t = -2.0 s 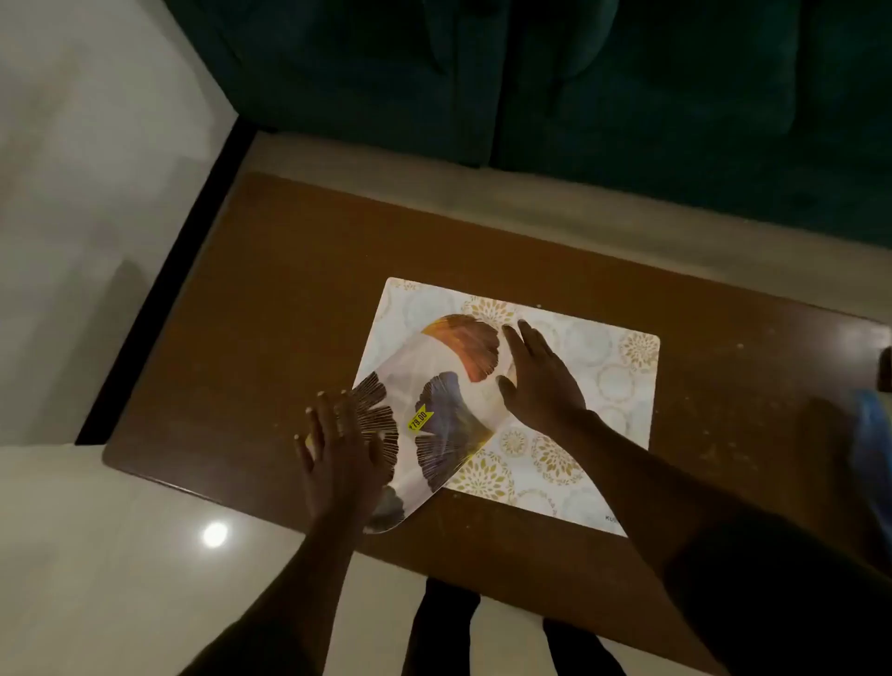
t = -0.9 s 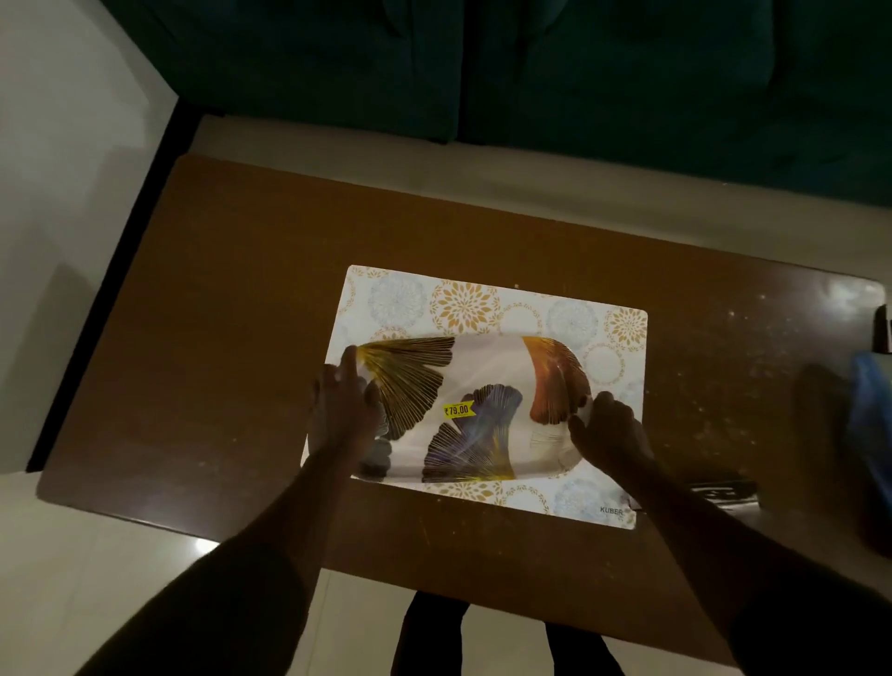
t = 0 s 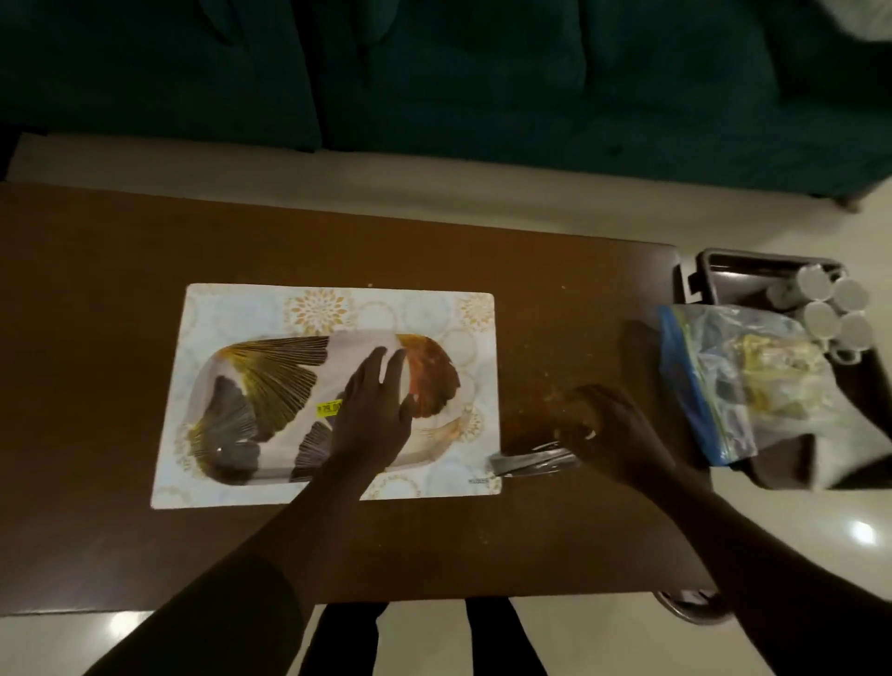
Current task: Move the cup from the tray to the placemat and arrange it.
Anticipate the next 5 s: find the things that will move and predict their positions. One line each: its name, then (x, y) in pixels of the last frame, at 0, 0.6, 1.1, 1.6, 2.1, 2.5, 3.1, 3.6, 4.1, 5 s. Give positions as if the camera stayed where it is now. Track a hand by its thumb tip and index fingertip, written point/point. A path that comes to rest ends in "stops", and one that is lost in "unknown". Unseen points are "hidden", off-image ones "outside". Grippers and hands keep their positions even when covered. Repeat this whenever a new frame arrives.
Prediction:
metal napkin holder: (537, 459) (546, 425) (512, 401) stops
white cup: (817, 323) (817, 323) (817, 323) (817, 323) (817, 323) (822, 320) (817, 333) (856, 314) (614, 252) (308, 384)
white cup: (853, 333) (853, 333) (853, 333) (853, 333) (853, 333) (854, 332) (853, 339) outside (654, 231) (370, 377)
left hand: (408, 396)/(397, 352) (478, 400)/(469, 365) (464, 391)/(456, 357) (582, 355)/(577, 320) (771, 367)/(778, 331) (838, 337)/(839, 296) (822, 350)/(846, 311) (880, 336)/(880, 288) (648, 270)/(625, 220) (330, 402)/(294, 364)
right hand: (558, 434)/(561, 395) (567, 436)/(568, 417) (509, 422)/(531, 413) (676, 350)/(677, 363) (876, 403)/(873, 395) (846, 351)/(879, 330) (837, 345)/(873, 331) (874, 330)/outside (640, 251)/(664, 216) (395, 394)/(348, 360)

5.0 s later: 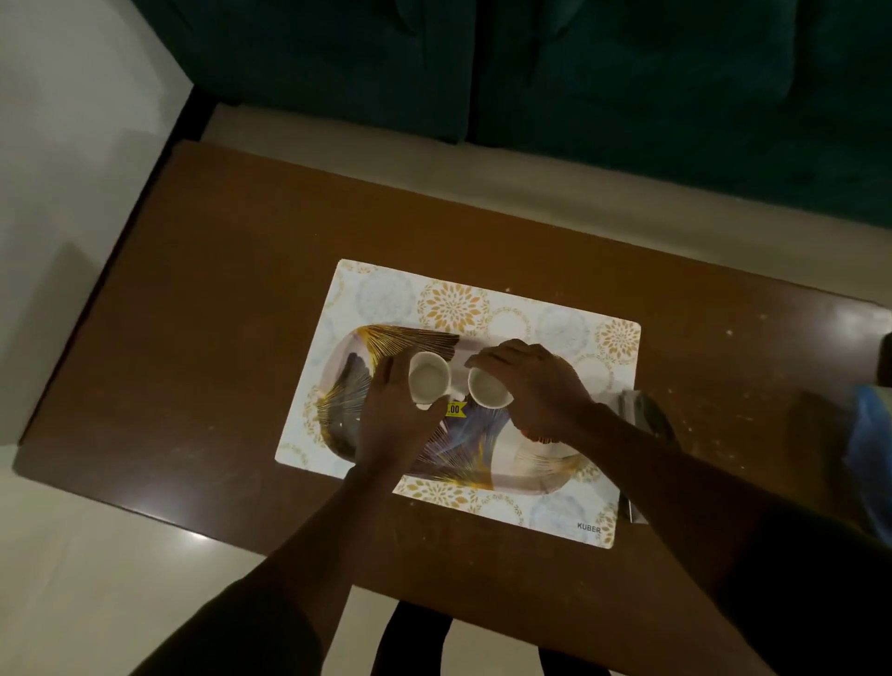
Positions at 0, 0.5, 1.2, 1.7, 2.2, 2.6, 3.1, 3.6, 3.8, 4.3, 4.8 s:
white cup: (428, 378) (411, 370) (436, 356) stops
white cup: outside outside outside outside outside outside outside outside outside (532, 305) (413, 429)
white cup: outside outside outside outside outside outside outside outside outside (588, 308) (475, 437)
left hand: (449, 403)/(422, 356) (422, 399)/(404, 346) (448, 384)/(429, 334) (568, 283)/(534, 232) outside outside outside outside outside (564, 334)/(535, 270) (434, 455)/(407, 400)
right hand: (514, 410)/(474, 364) (499, 408)/(478, 346) (469, 391)/(493, 364) (695, 284)/(725, 255) outside outside outside outside outside (569, 347)/(591, 284) (474, 466)/(473, 403)

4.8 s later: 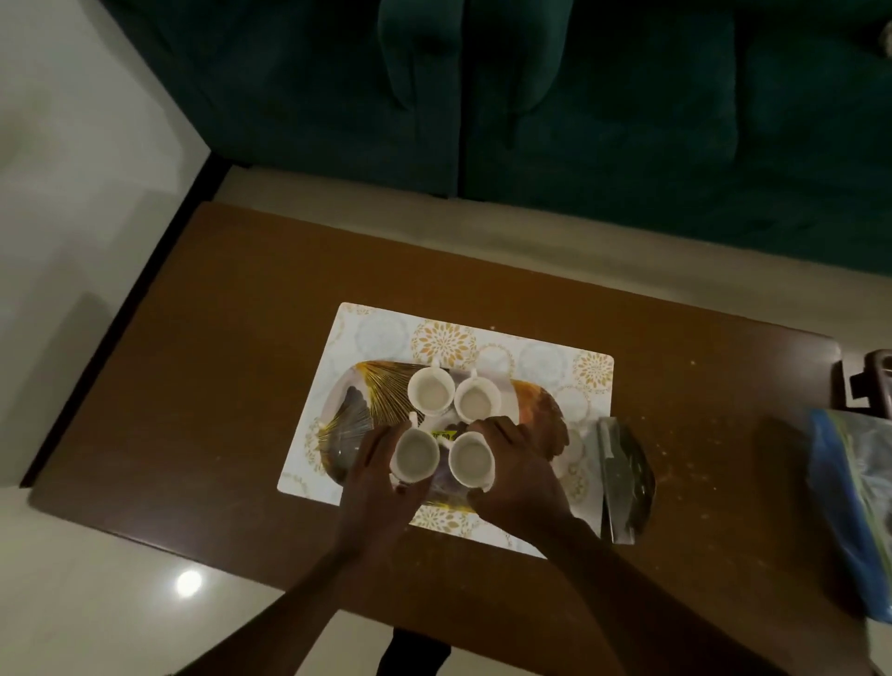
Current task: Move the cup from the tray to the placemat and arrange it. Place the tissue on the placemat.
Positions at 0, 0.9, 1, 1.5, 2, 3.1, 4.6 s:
white cup: (414, 454) (407, 455) (408, 455) (427, 444) (431, 427) stops
white cup: (471, 460) (479, 459) (480, 459) (475, 452) (480, 439) stops
left hand: (434, 479)/(408, 428) (407, 492)/(400, 426) (414, 492)/(393, 432) (439, 466)/(423, 427) (420, 426)/(394, 396) outside outside
right hand: (471, 487)/(468, 430) (468, 483)/(491, 435) (472, 486)/(504, 436) (460, 482)/(492, 432) (484, 452)/(528, 409) outside outside

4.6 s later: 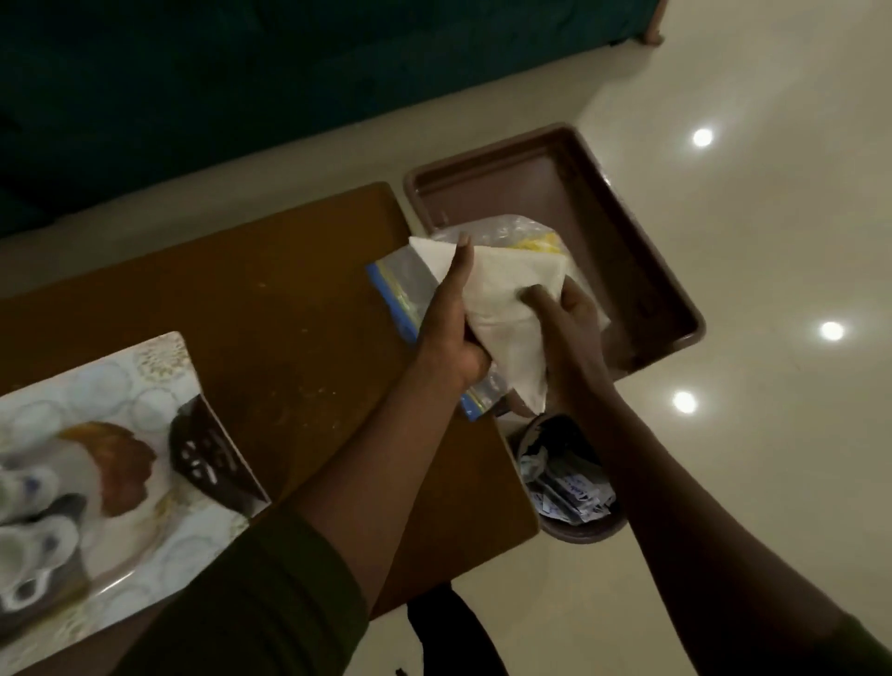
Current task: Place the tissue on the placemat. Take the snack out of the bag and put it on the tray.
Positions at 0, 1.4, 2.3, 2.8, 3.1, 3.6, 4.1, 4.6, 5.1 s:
metal napkin holder: (212, 457) (212, 457) (216, 477) (217, 477) (216, 478) (215, 456) stops
white folded tissues: (505, 304) (75, 407) (181, 447) (168, 452) (179, 453) (186, 453) stops
clear zip bag with blue seal: (446, 293) (446, 293) (446, 293) (446, 293) (446, 293) (446, 293) (446, 293) (486, 307) (463, 261)
left hand: (471, 241)/(511, 267) (75, 390)/(88, 365) (170, 416)/(185, 407) (163, 428)/(195, 403) (177, 418)/(212, 394) (148, 383)/(181, 358) (377, 305)/(371, 270) (451, 324)/(438, 328) (470, 225)/(466, 221)
right hand: (520, 286)/(515, 277) (146, 438)/(183, 427) (197, 495)/(208, 478) (199, 493)/(216, 471) (190, 488)/(210, 467) (159, 434)/(226, 417) (503, 290)/(508, 279) (564, 312)/(596, 292) (542, 299)/(535, 296)

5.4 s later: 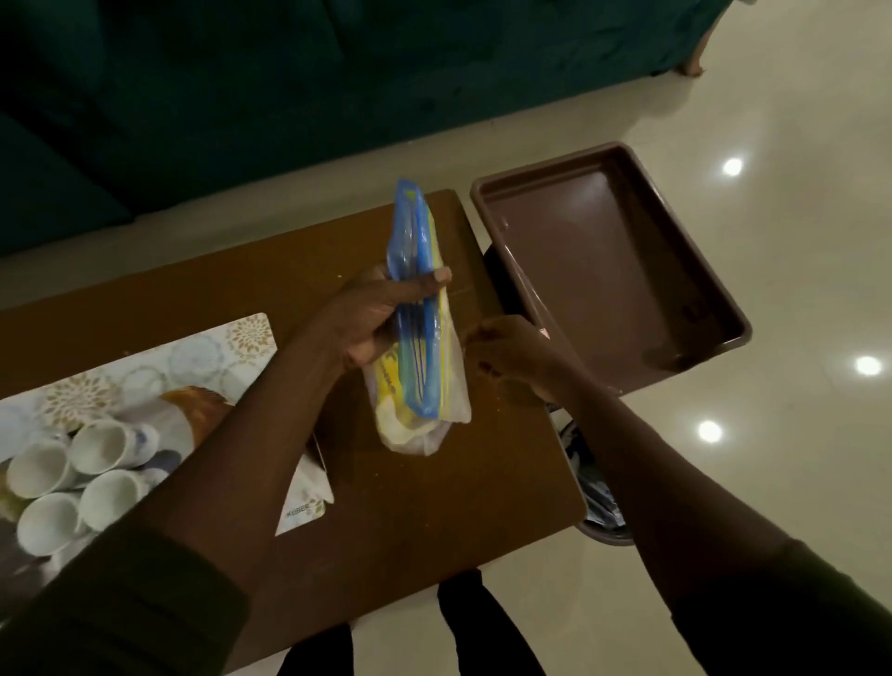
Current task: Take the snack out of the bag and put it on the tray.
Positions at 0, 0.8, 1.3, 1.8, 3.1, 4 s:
clear zip bag with blue seal: (415, 334) (396, 370) (407, 372) (421, 347) (466, 311) (461, 341)
yellow snack packet: hidden (410, 389) (434, 418) (526, 248) (596, 315) (596, 315)
yellow snack packet: hidden hidden hidden (432, 369) (491, 345) (449, 400)
left hand: (447, 280)/(446, 271) (398, 306)/(399, 331) (391, 320)/(380, 346) (405, 279)/(383, 314) (464, 247)/(449, 269) (449, 265)/(434, 303)
right hand: (470, 347)/(462, 355) (403, 318)/(404, 321) (408, 367)/(412, 365) (569, 199)/(534, 177) (480, 332)/(479, 348) (460, 350)/(456, 347)

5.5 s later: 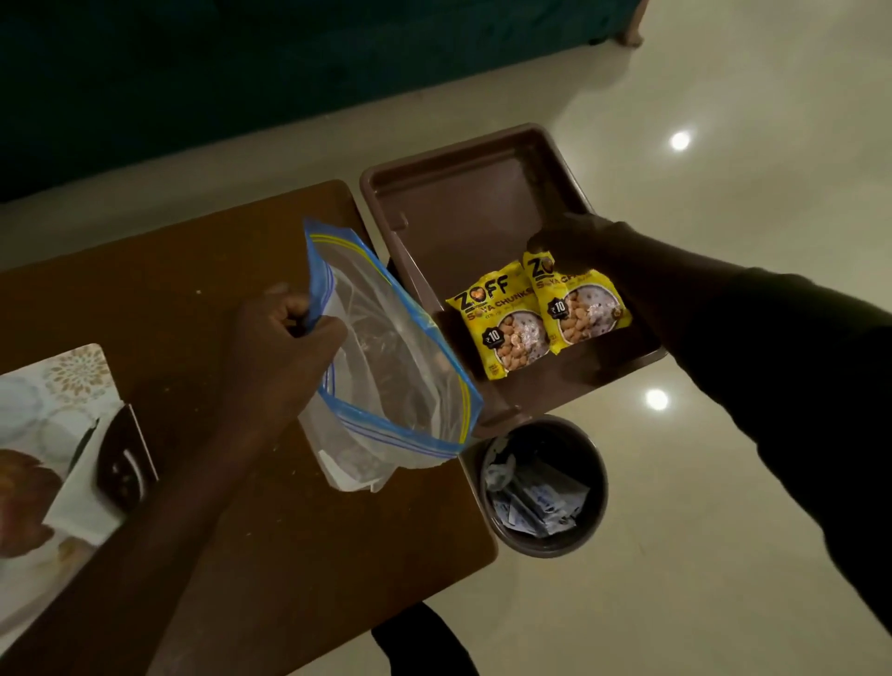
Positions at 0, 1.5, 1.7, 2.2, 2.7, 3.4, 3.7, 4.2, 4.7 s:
clear zip bag with blue seal: (383, 369) (239, 464) (217, 501) (213, 469) (255, 456) (290, 462) (399, 480) (614, 505) (551, 494)
left hand: (330, 320)/(308, 342) (203, 421)/(173, 324) (241, 481)/(201, 349) (245, 477)/(230, 362) (254, 430)/(241, 408) (337, 430)/(355, 421) (417, 438)/(453, 449) (460, 451)/(465, 449) (460, 422)/(463, 417)
right hand: (560, 273)/(539, 259) (348, 382)/(337, 360) (315, 376)/(296, 363) (336, 390)/(335, 375) (356, 427)/(375, 377) (318, 462)/(340, 415) (402, 496)/(432, 413) (594, 503)/(643, 470) (619, 452)/(630, 429)

